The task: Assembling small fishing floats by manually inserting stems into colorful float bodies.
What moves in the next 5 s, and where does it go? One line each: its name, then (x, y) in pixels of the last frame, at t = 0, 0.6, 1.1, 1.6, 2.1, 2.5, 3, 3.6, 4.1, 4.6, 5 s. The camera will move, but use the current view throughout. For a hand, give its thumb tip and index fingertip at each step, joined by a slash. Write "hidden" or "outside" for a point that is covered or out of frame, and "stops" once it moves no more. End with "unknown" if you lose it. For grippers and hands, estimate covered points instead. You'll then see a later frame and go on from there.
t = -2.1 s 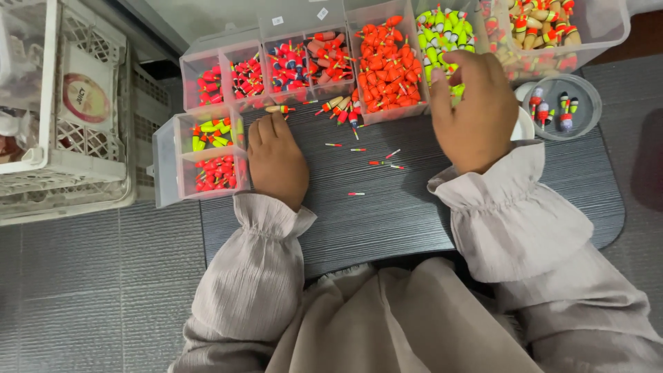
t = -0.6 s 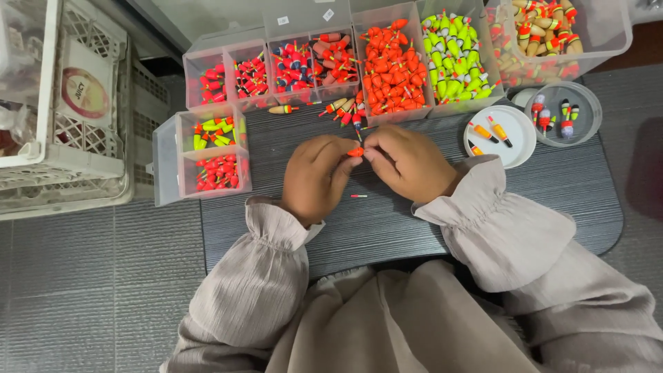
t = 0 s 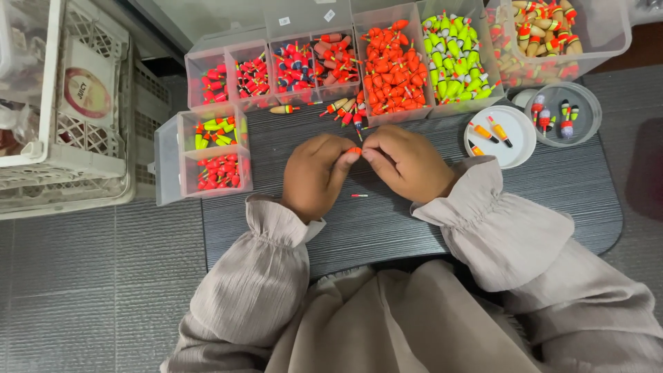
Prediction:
orange fishing float: (354, 151) (356, 149) (355, 150) (417, 83) hidden hidden hidden hidden hidden hidden hidden
tan float with orange tip: (282, 109) (282, 109) (282, 109) (288, 118) (294, 126) (348, 147) (351, 152) (347, 151) (349, 148) stops
left hand: (358, 152)/(357, 149) (362, 154)/(359, 145) (357, 150)/(357, 146) (302, 125)/(289, 98) (290, 125)/(291, 125) (352, 146)/(350, 135) (353, 150)/(348, 147) (358, 154)/(348, 148) (357, 150)/(353, 145) (351, 144)/(355, 143) (349, 146)/(353, 143)
right hand: (365, 150)/(361, 149) (367, 150)/(362, 150) (366, 152)/(359, 147) (418, 97)/(423, 74) (399, 110)/(400, 88) (364, 145)/(359, 131) (365, 153)/(361, 147) (367, 153)/(358, 144) stops

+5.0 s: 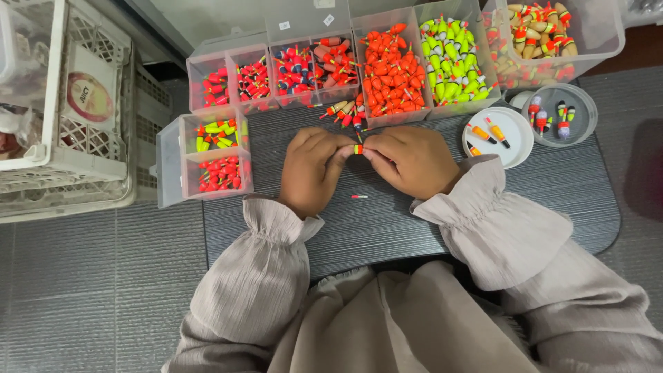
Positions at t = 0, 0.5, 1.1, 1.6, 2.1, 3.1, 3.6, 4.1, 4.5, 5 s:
tan float with orange tip: (353, 149) (352, 151) (395, 99) hidden hidden hidden hidden hidden hidden hidden
tan float with orange tip: (337, 108) (337, 108) (337, 108) (337, 108) (359, 144) (370, 147) (369, 142) (369, 141) (371, 142) (536, 29)
left hand: (350, 148)/(353, 145) (356, 152)/(354, 150) (351, 146)/(335, 122) (331, 123)/(326, 118) (347, 144)/(348, 150) (349, 149)/(355, 155) (347, 144)/(354, 150) (346, 142)/(354, 151) (350, 141)/(356, 151) (333, 134)/(333, 117)
right hand: (368, 151)/(362, 143) (368, 152)/(362, 142) (413, 111)/(410, 103) (481, 68)/(490, 41) (367, 158)/(366, 142) (360, 155)/(360, 145) (363, 153)/(364, 138) (363, 148)/(365, 137) (365, 149)/(369, 139) (529, 36)/(541, 22)

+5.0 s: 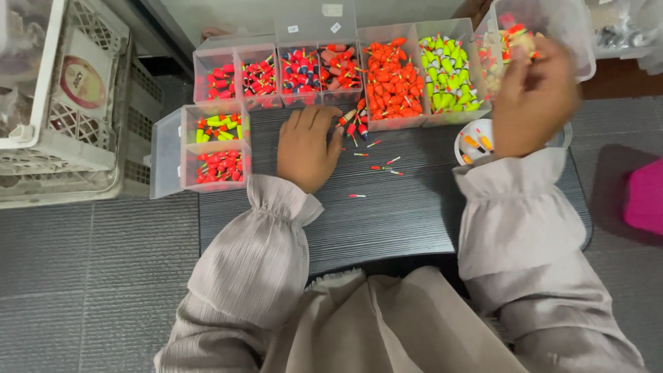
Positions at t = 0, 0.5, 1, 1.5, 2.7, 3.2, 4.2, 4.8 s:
tan float with orange tip: (348, 117) (348, 117) (366, 133) (368, 135) (369, 139) (369, 138) (543, 26) hidden
red fishing float: (351, 128) (351, 128) (351, 128) (351, 128) (351, 128) (351, 128) (351, 128) (365, 135)
left hand: (337, 131)/(338, 114) (341, 128)/(332, 123) (349, 130)/(350, 134) (353, 132)/(353, 141) (355, 135)/(358, 142) (352, 133)/(354, 144) (352, 142)/(344, 117) (361, 138)/(364, 131)
right hand: (522, 50)/(533, 39) (471, 70)/(480, 90) (370, 139)/(369, 128) (371, 139)/(371, 130) (371, 140)/(373, 133) (371, 147)/(375, 131) (538, 49)/(562, 24) (374, 140)/(371, 128)

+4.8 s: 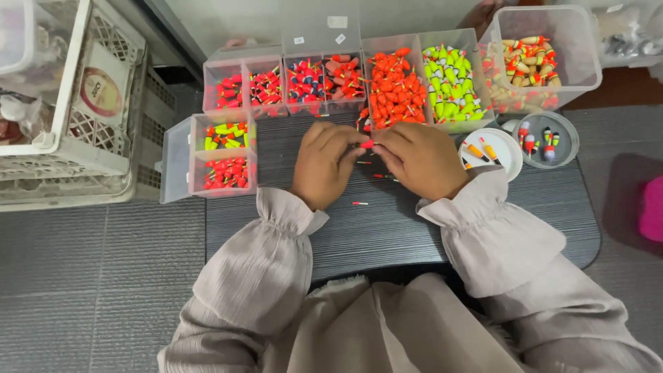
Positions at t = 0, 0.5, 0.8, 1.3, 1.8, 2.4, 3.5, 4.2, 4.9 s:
left hand: (363, 147)/(366, 141) (370, 152)/(367, 141) (368, 151)/(365, 141) (368, 148)/(366, 142) (365, 147)/(368, 142) (360, 149)/(359, 140) (350, 146)/(357, 125) (361, 155)/(358, 138) (359, 160)/(359, 152)
right hand: (376, 149)/(373, 138) (377, 152)/(375, 146) (376, 150)/(372, 144) (375, 151)/(370, 145) (374, 152)/(371, 144) (371, 153)/(370, 145) (383, 144)/(377, 131) (370, 158)/(368, 149) (370, 162)/(368, 157)

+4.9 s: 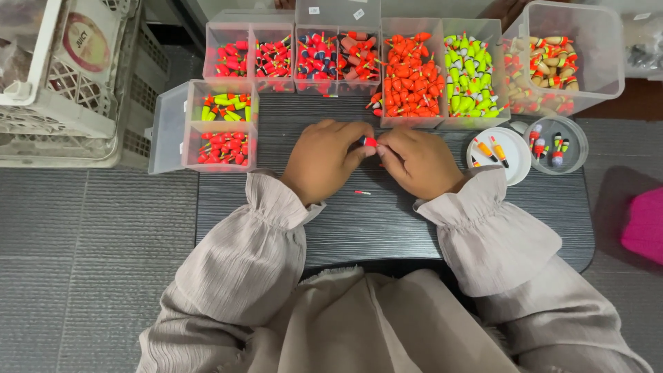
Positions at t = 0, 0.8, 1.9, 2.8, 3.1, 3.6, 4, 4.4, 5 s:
orange fishing float: (375, 98) (375, 98) (375, 98) (375, 98) (375, 98) (362, 117) (363, 147) stops
left hand: (370, 145)/(370, 137) (373, 137)/(375, 129) (372, 142)/(368, 134) (355, 94)/(350, 88) (365, 115)/(358, 105) (351, 121)/(346, 122) (357, 143)/(354, 156) (353, 143)/(353, 154) (354, 145)/(359, 150)
right hand: (379, 149)/(377, 144) (380, 146)/(378, 142) (381, 146)/(379, 142) (399, 128)/(395, 112) (397, 125)/(393, 110) (388, 130)/(387, 111) (368, 153)/(368, 139) (369, 154)/(366, 141) (372, 148)/(372, 144)

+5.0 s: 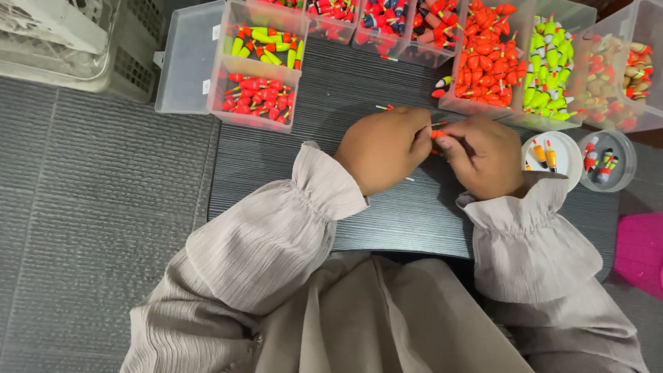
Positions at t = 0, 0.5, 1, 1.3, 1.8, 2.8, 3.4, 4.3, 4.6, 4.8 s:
orange fishing float: (438, 135) (441, 134) (449, 137) (471, 134) (576, 92) hidden hidden hidden hidden hidden
neon yellow and white float: (443, 82) (443, 82) hidden hidden hidden (446, 118) (438, 121) (449, 122) stops
left hand: (430, 130)/(426, 135) (431, 130)/(427, 132) (438, 133)/(428, 137) (450, 128)/(441, 133) (444, 99)/(441, 89) (444, 119)/(438, 114) (454, 131)/(457, 116) (459, 131)/(458, 115) (457, 125)/(458, 111) (461, 115)/(456, 108)
right hand: (438, 135)/(437, 130) (434, 144)/(445, 123) (438, 137)/(438, 127) (450, 132)/(454, 118) (538, 97)/(559, 70) (467, 134)/(474, 108) (454, 132)/(448, 125) (477, 117)/(464, 132) (476, 119)/(465, 135) (471, 123)/(464, 133)

